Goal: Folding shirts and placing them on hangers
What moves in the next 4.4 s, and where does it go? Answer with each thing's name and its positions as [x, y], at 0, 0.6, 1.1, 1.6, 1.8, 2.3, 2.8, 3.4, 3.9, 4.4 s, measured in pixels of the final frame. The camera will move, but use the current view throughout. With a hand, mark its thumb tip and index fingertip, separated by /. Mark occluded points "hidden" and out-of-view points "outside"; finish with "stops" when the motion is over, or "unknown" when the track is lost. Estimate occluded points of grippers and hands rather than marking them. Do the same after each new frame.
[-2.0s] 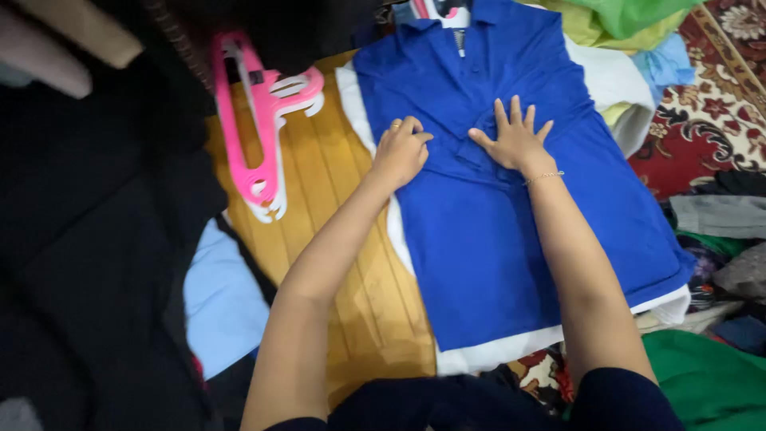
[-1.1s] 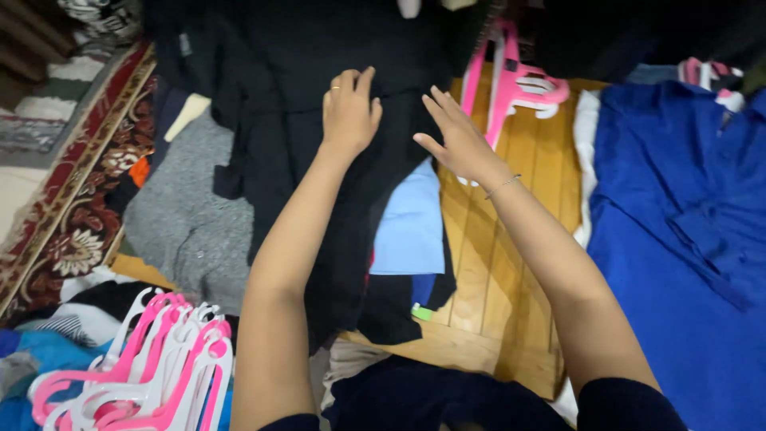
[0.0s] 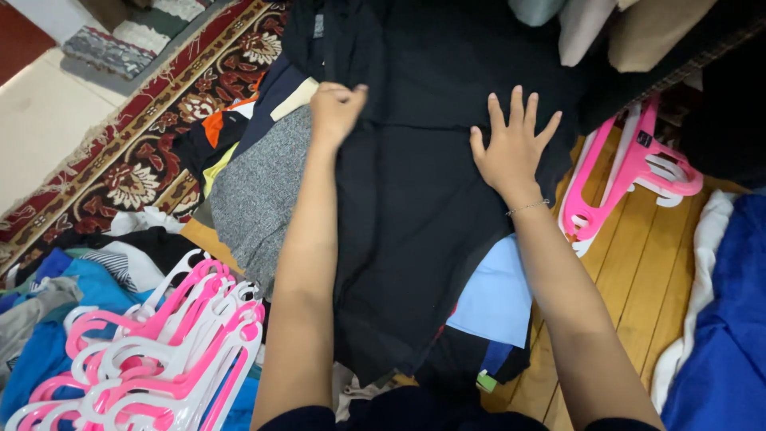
black long-sleeved shirt: [449, 66] [449, 66] [449, 66] [449, 66] [449, 66] [405, 67] [439, 73] [433, 76] stops
large black garment: [401, 221] [401, 221] [401, 221] [401, 221] [398, 226] [376, 224] [387, 234] [384, 236] [372, 227] [352, 175]
left hand: [363, 87]/[361, 101] [370, 100]/[349, 106] [330, 82]/[328, 83] [366, 117]/[358, 116] [331, 89]/[339, 80] [268, 42]/[270, 52] [380, 155]/[392, 141] [341, 133]/[346, 122] [274, 116]/[261, 104] [269, 117]/[259, 94]

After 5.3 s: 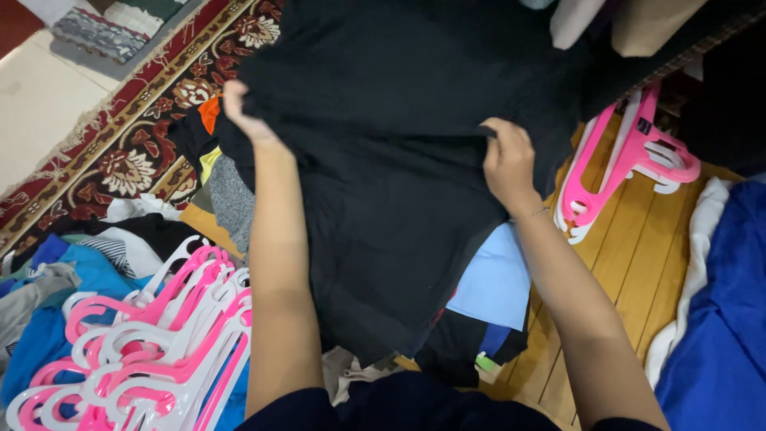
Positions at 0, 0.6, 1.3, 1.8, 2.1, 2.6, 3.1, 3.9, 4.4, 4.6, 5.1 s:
black long-sleeved shirt: [413, 78] [429, 119] [487, 186] [621, 230] [586, 239] [589, 242] [594, 246] [610, 243] [688, 224] [644, 254] [637, 269]
left hand: [242, 84]/[251, 90] [359, 103]/[313, 88] [412, 131]/[420, 108] [542, 141]/[555, 127] [501, 159]/[510, 150] [498, 156]/[504, 149] [502, 159]/[509, 142] [492, 130]/[509, 113] [586, 44]/[585, 28] [522, 132]/[535, 114] [514, 167]/[520, 165]
right hand: [493, 132]/[482, 128] [461, 233]/[485, 178] [599, 261]/[608, 243] outside [708, 319]/[716, 309] outside outside outside outside outside outside

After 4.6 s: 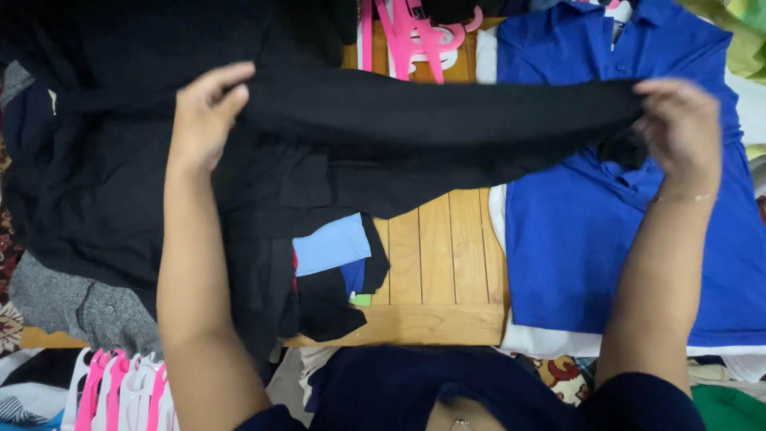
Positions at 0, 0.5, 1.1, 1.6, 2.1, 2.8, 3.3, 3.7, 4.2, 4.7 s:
black long-sleeved shirt: [425, 134] [424, 151] [433, 194] [426, 217] [426, 217] [428, 211] stops
pink plastic hanger: [416, 30] [416, 30] [416, 30] [416, 30] [416, 30] [448, 65] [444, 91] [442, 89] [452, 107] [482, 106]
left hand: [247, 89]/[249, 66] [260, 125]/[260, 120] [286, 193]/[294, 193] [339, 169]/[327, 164] [370, 137]/[373, 134] [378, 140]/[383, 131] [346, 132]/[343, 135] [344, 138]/[334, 132] [347, 141]/[357, 126] [328, 142]/[347, 135]
right hand: [645, 105]/[641, 87] [627, 129]/[621, 124] [589, 184]/[584, 192] [544, 188]/[545, 195] [452, 130]/[453, 116] [550, 136]/[546, 118] [519, 121]/[530, 106] [486, 144]/[502, 105] [527, 156]/[527, 111] [545, 158]/[557, 101]

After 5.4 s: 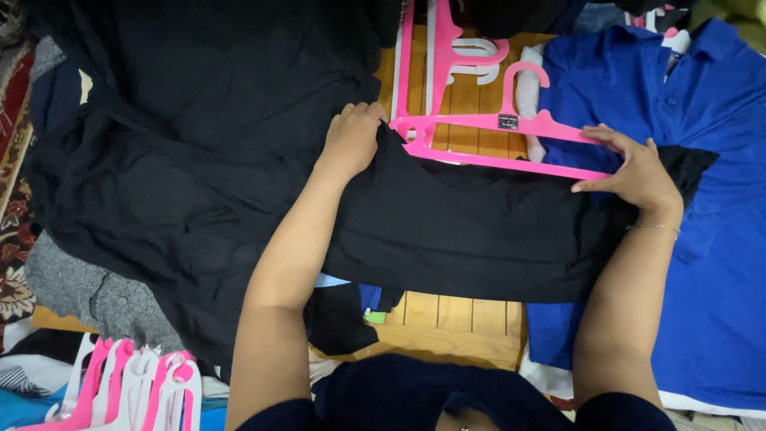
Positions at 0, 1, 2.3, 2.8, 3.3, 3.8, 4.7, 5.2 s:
pink plastic hanger: [507, 134] [511, 132] [465, 138] [441, 130] [440, 135] [424, 114] [429, 131] [435, 145]
left hand: [364, 129]/[382, 123] [380, 112]/[392, 117] [399, 122]/[412, 122] [431, 143]/[421, 108] [414, 191]/[421, 117] [405, 174]/[401, 99] [404, 189]/[403, 108] [403, 201]/[416, 126]
right hand: [575, 192]/[584, 132] [575, 189]/[586, 133] [535, 189]/[538, 134] [495, 188]/[509, 135] [484, 193]/[495, 142] [450, 199]/[443, 177] [542, 194]/[560, 177] [564, 191]/[559, 179]

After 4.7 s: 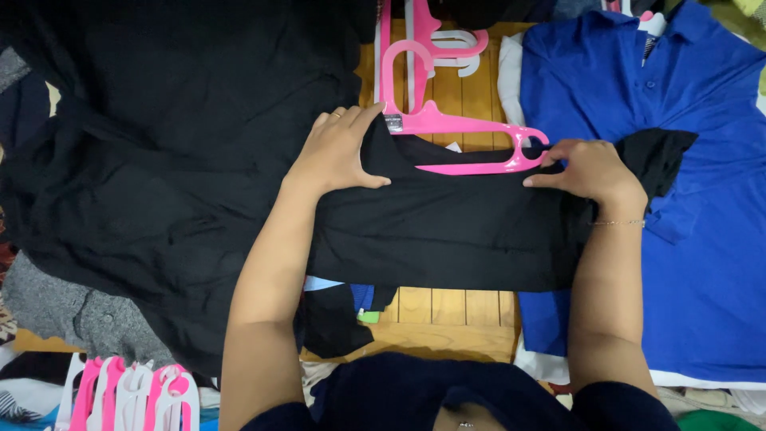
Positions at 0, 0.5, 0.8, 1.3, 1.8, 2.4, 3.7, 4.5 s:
black long-sleeved shirt: [449, 225] [449, 228] [444, 232] [446, 235] [447, 228] [437, 174] [567, 180] [580, 171]
pink plastic hanger: [409, 126] [417, 139] [423, 143] [431, 147] [436, 134] [379, 64] [534, 67] [571, 64]
left hand: [388, 185]/[382, 104] [389, 198]/[396, 121] [398, 203]/[408, 126] [405, 206]/[417, 127] [389, 186]/[392, 118] [356, 136]/[330, 65] [500, 133]/[492, 59] [540, 112]/[531, 57]
right hand: [527, 183]/[544, 165] [549, 178]/[543, 167] [518, 163]/[510, 167] [482, 170]/[489, 135] [497, 148]/[501, 131] [570, 140]/[585, 151] [675, 189]/[690, 166] [747, 164]/[718, 195]

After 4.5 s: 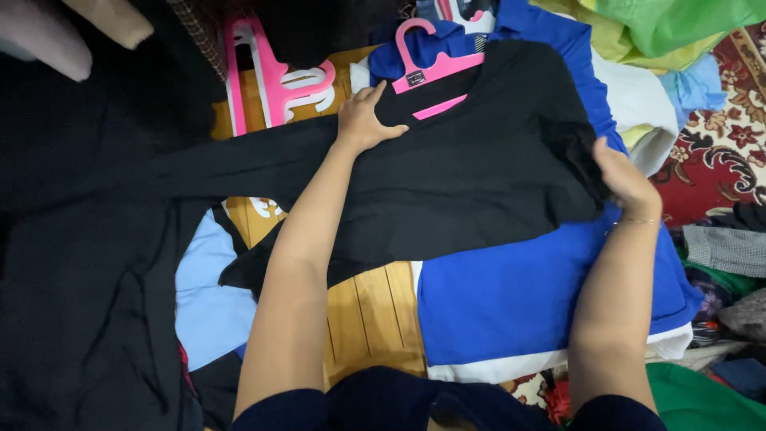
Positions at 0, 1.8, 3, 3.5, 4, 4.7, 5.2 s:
black long-sleeved shirt: [461, 174] [464, 172] [494, 155] [496, 145] [495, 143] [480, 149] [471, 150]
pink plastic hanger: [419, 79] [423, 78] [487, 23] outside [481, 2] [486, 34] [486, 34]
left hand: [406, 128]/[384, 80] [408, 127]/[384, 79] [463, 75]/[448, 18] [465, 53]/outside [450, 57]/[436, 4] [432, 60]/[432, 52] [381, 214]/[345, 207]
right hand: [598, 134]/[588, 166] [739, 162]/outside [618, 125]/[673, 93] [605, 128]/[647, 92] [605, 129]/[639, 95] [610, 127]/[615, 152] [609, 158]/[601, 183]

